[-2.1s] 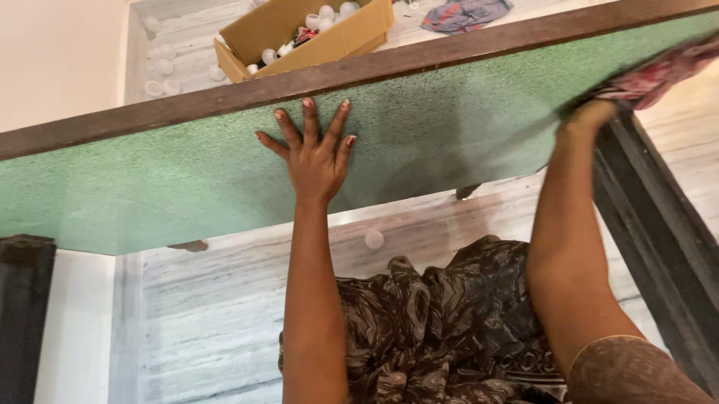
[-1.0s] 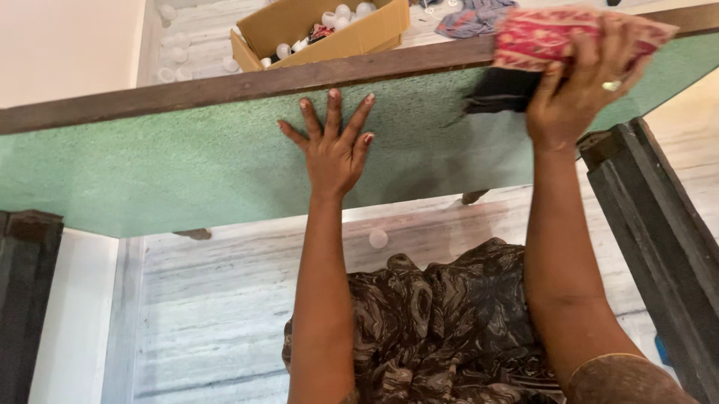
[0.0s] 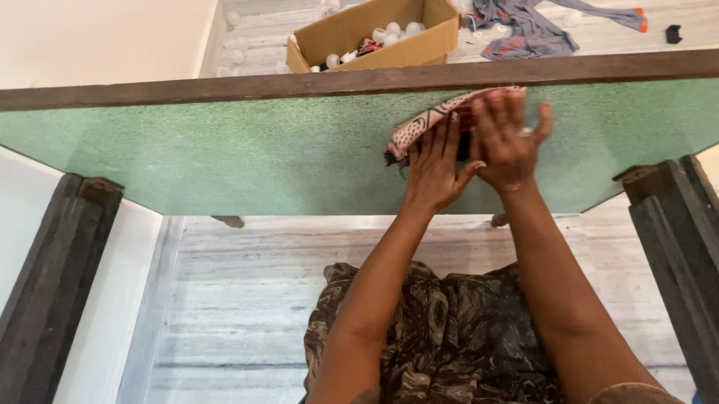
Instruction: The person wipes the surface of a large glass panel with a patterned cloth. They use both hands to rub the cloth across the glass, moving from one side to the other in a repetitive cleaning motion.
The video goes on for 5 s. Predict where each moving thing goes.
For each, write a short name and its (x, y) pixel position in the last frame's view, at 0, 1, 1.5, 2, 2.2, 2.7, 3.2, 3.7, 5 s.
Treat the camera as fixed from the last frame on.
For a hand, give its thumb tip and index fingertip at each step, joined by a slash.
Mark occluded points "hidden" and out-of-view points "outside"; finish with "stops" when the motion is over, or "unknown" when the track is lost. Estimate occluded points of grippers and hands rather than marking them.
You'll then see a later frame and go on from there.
red and black patterned cloth: (447, 121) (396, 119) (256, 144) (412, 135) (379, 117) (202, 136) (293, 152) (448, 162) (464, 146)
left hand: (479, 161)/(451, 114) (432, 135)/(393, 100) (234, 134)/(195, 145) (443, 146)/(420, 115) (417, 127)/(377, 98) (196, 127)/(152, 135) (286, 145)/(242, 151) (476, 177)/(471, 146) (504, 152)/(507, 127)
right hand: (479, 127)/(482, 100) (550, 103)/(586, 71) (547, 107)/(585, 75) (542, 103)/(579, 71) (541, 104)/(579, 71) (545, 106)/(583, 74) (555, 109)/(596, 78) (553, 106)/(593, 74) (549, 110)/(588, 79)

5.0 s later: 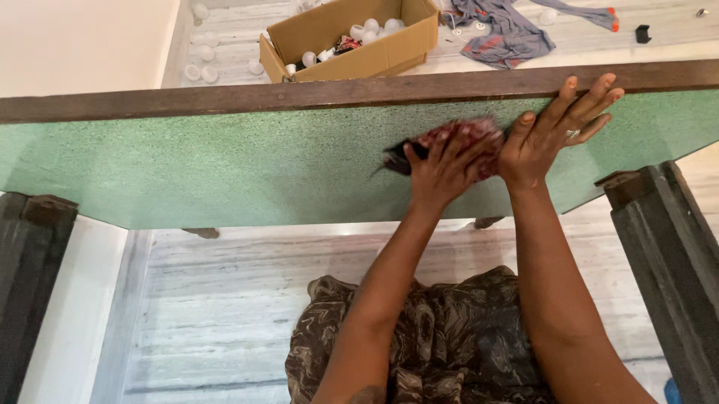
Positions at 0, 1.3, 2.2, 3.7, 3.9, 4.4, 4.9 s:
red and black patterned cloth: (449, 150) (208, 156) (373, 144) (429, 133) (428, 132) (430, 144) (430, 143)
left hand: (489, 156)/(493, 131) (213, 144)/(168, 146) (414, 141)/(370, 127) (425, 153)/(412, 127) (424, 154)/(413, 128) (429, 156)/(414, 134) (429, 157)/(413, 134)
right hand: (535, 114)/(574, 83) (532, 121)/(577, 92) (417, 182)/(432, 148) (426, 152)/(447, 120) (426, 155)/(448, 122) (670, 222)/outside (671, 224)/outside

